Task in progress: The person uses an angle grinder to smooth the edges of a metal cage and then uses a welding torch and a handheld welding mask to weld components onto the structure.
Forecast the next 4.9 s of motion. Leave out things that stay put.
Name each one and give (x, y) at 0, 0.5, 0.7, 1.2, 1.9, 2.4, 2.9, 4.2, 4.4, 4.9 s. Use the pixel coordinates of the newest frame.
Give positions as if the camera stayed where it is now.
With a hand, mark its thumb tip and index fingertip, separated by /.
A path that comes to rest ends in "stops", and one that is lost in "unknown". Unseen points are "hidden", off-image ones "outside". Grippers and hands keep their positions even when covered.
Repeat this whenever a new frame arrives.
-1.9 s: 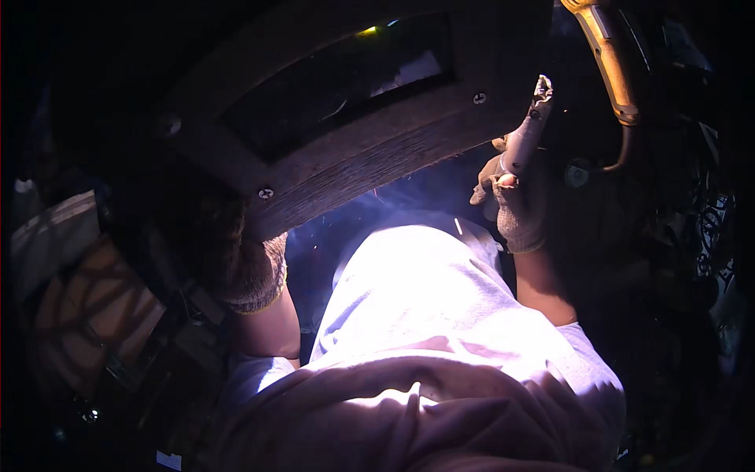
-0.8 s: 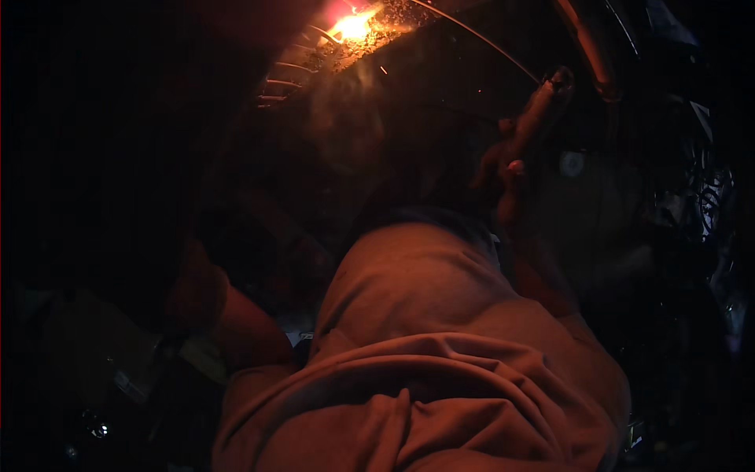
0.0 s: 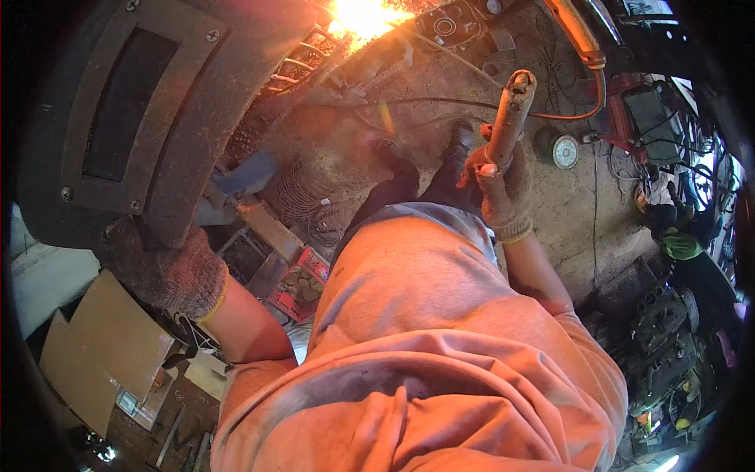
welding electrode holder with rod: (507, 125) (487, 140) (484, 140) (474, 150) (471, 148) (467, 148) (469, 149) (459, 150) stops
left hand: (162, 193)/(124, 204) (176, 210)/(140, 217) (168, 209)/(133, 217) (157, 188)/(115, 195) (170, 188)/(116, 196) (161, 192)/(116, 197) (168, 187)/(122, 195) (167, 189)/(121, 197) (163, 190)/(117, 201) (170, 190)/(119, 193)
right hand: (485, 167)/(485, 132) (461, 167)/(480, 143) (457, 169)/(478, 141) (442, 176)/(471, 153) (440, 180)/(467, 151) (437, 177)/(466, 154) (437, 182)/(466, 149) (432, 183)/(458, 153) stops

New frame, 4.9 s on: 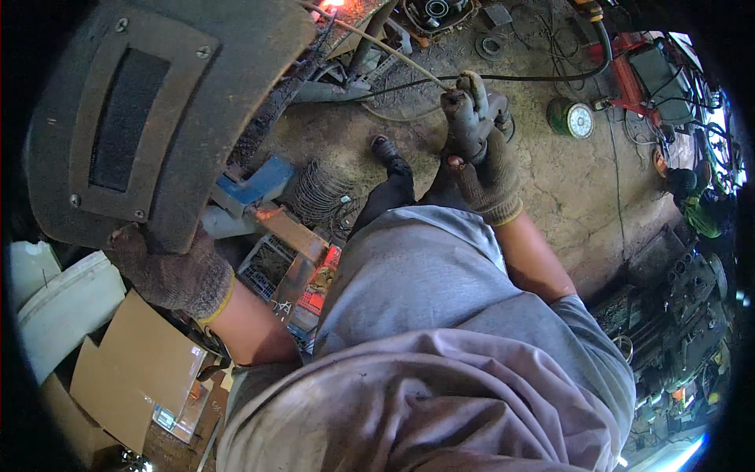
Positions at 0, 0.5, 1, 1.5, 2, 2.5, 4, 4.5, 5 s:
handheld welding mask: (142, 120) (243, 94) (142, 110) (156, 97) (249, 89) (253, 97) (264, 104) (264, 108) (260, 110)
welding electrode holder with rod: (471, 122) (474, 120) (479, 116) (471, 117) (477, 120) (481, 116) (477, 111) stops
left hand: (175, 197)/(123, 207) (236, 199)/(170, 197) (178, 193)/(120, 208) (178, 182)/(116, 196) (226, 183)/(174, 170) (233, 203)/(199, 203) (222, 211)/(195, 207) (221, 213)/(192, 209) (224, 216)/(192, 213)
right hand: (452, 159)/(470, 125) (454, 151)/(469, 129) (456, 152)/(474, 124) (451, 156)/(470, 119) (456, 153)/(471, 131) (453, 153)/(463, 133) (451, 157)/(460, 111) (448, 158)/(462, 109) (452, 152)/(464, 98)

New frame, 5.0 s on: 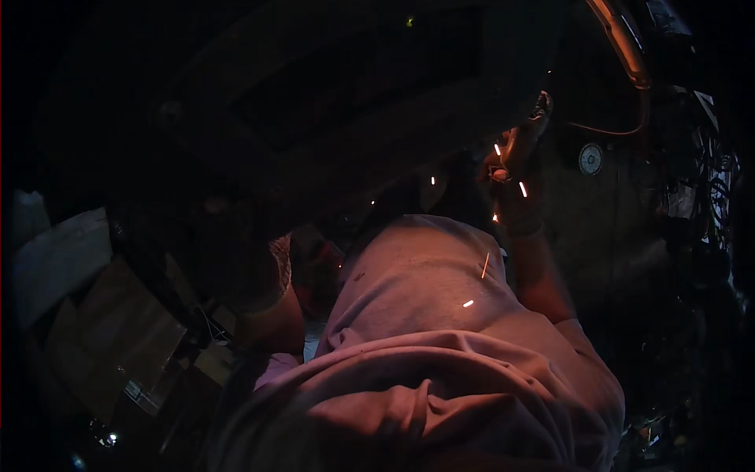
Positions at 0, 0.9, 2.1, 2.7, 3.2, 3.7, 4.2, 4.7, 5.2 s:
handheld welding mask: (328, 90) (145, 91) (334, 83) (356, 94) (308, 83) (143, 89) (252, 71) (342, 92) (348, 91)
welding electrode holder with rod: (525, 137) (545, 130) (517, 147) (501, 175) (511, 150) (521, 125) (516, 123) (509, 157) (511, 157)
left hand: (261, 195)/(229, 185) (173, 175)/(120, 182) (266, 192)/(220, 177) (281, 222)/(234, 187) (260, 199)/(188, 182) (158, 193)/(104, 195) (199, 192)/(151, 179) (243, 195)/(210, 184) (237, 196)/(199, 169)
right hand: (494, 173)/(509, 124) (523, 166)/(517, 129) (510, 164)/(499, 132) (514, 156)/(498, 139) (522, 165)/(502, 130) (504, 167)/(499, 131) (499, 164)/(493, 139) (500, 169)/(494, 160) (498, 169)/(499, 155)

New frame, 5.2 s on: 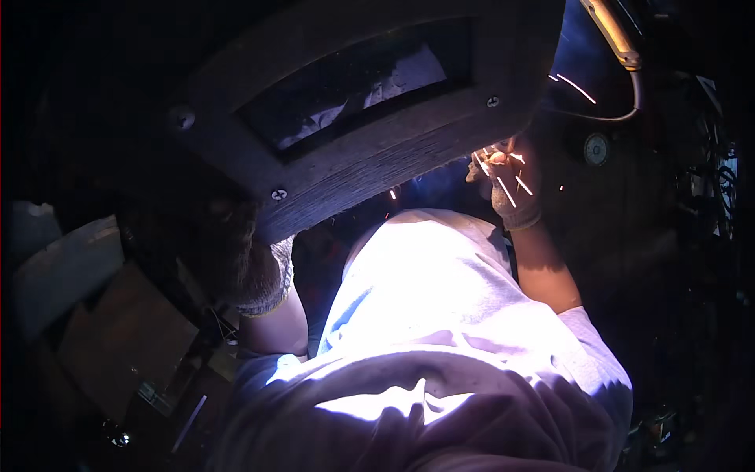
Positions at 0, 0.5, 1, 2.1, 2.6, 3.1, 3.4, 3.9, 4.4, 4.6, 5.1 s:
handheld welding mask: (333, 92) (327, 93) (113, 86) (149, 72) (293, 46) (348, 64) (242, 52) (188, 56) (339, 66) (337, 67) (334, 69)
welding electrode holder with rod: (504, 146) (513, 118) (521, 89) (515, 102) (520, 106) (512, 137) (521, 105) (515, 104) (510, 140) (507, 137) hidden
left hand: (234, 195)/(199, 172) (239, 193)/(192, 172) (139, 155)/(91, 172) (167, 170)/(104, 177) (235, 176)/(175, 157) (284, 180)/(220, 154) (224, 158)/(154, 147) (192, 159)/(118, 159) (277, 198)/(224, 170) (271, 190)/(213, 162) (267, 191)/(209, 168)
right hand: (490, 159)/(493, 145) (493, 156)/(489, 143) (493, 132)/(495, 95) (499, 147)/(494, 134) (504, 144)/(497, 119) (503, 149)/(502, 115) (501, 148)/(500, 124) (498, 150)/(494, 117) (499, 147)/(499, 126) stops

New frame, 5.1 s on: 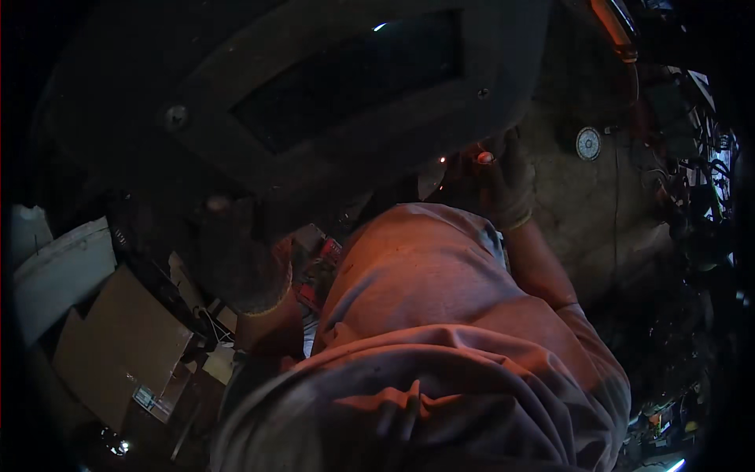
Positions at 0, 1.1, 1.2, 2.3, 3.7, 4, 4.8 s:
handheld welding mask: (321, 90) (335, 102) (337, 103) (321, 102) (323, 96) (295, 94) (139, 119)
welding electrode holder with rod: hidden hidden hidden hidden hidden (513, 112) (499, 142)
left hand: (262, 207)/(208, 189) (280, 209)/(230, 197) (280, 209)/(230, 197) (262, 206)/(209, 196) (258, 203)/(207, 197) (245, 194)/(191, 191) (167, 199)/(134, 209)
right hand: (482, 155)/(479, 131) (476, 159)/(477, 150) (476, 159)/(479, 150) (474, 159)/(472, 143) (478, 146)/(476, 130) (499, 148)/(488, 113) (476, 186)/(474, 153)

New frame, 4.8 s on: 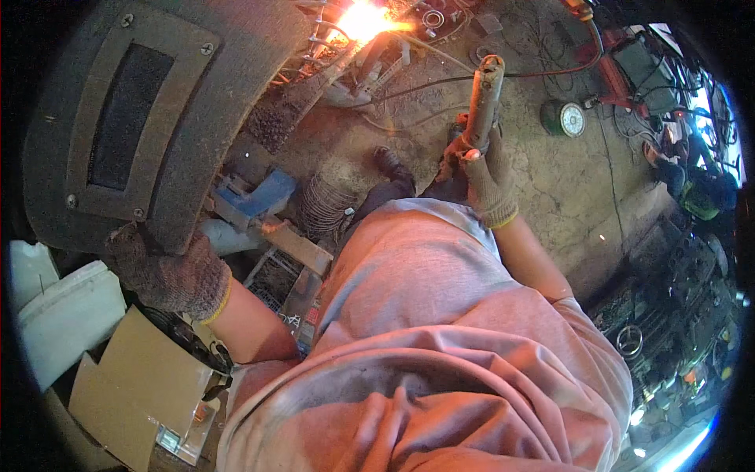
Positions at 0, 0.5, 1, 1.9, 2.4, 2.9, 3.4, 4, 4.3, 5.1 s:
handheld welding mask: (142, 118) (138, 117) (137, 103) (259, 88) (301, 99) (306, 100) (293, 102) (291, 106) (275, 106) (279, 105)
welding electrode holder with rod: (483, 106) (476, 101) (456, 99) (440, 129) hidden hidden hidden hidden hidden hidden
left hand: (169, 195)/(136, 208) (196, 199)/(129, 213) (204, 184)/(123, 192) (243, 189)/(181, 182) (256, 192)/(229, 181) (250, 191)/(227, 186) (240, 193)/(217, 188) (241, 205)/(208, 191) stops
right hand: (471, 149)/(463, 124) (462, 150)/(461, 118) (444, 142)/(441, 128) (429, 149)/(431, 134) (432, 154)/(430, 133) (422, 161)/(428, 148) (416, 161)/(420, 149) (416, 164)/(419, 149) (418, 155)/(423, 124) (414, 157)/(431, 117)

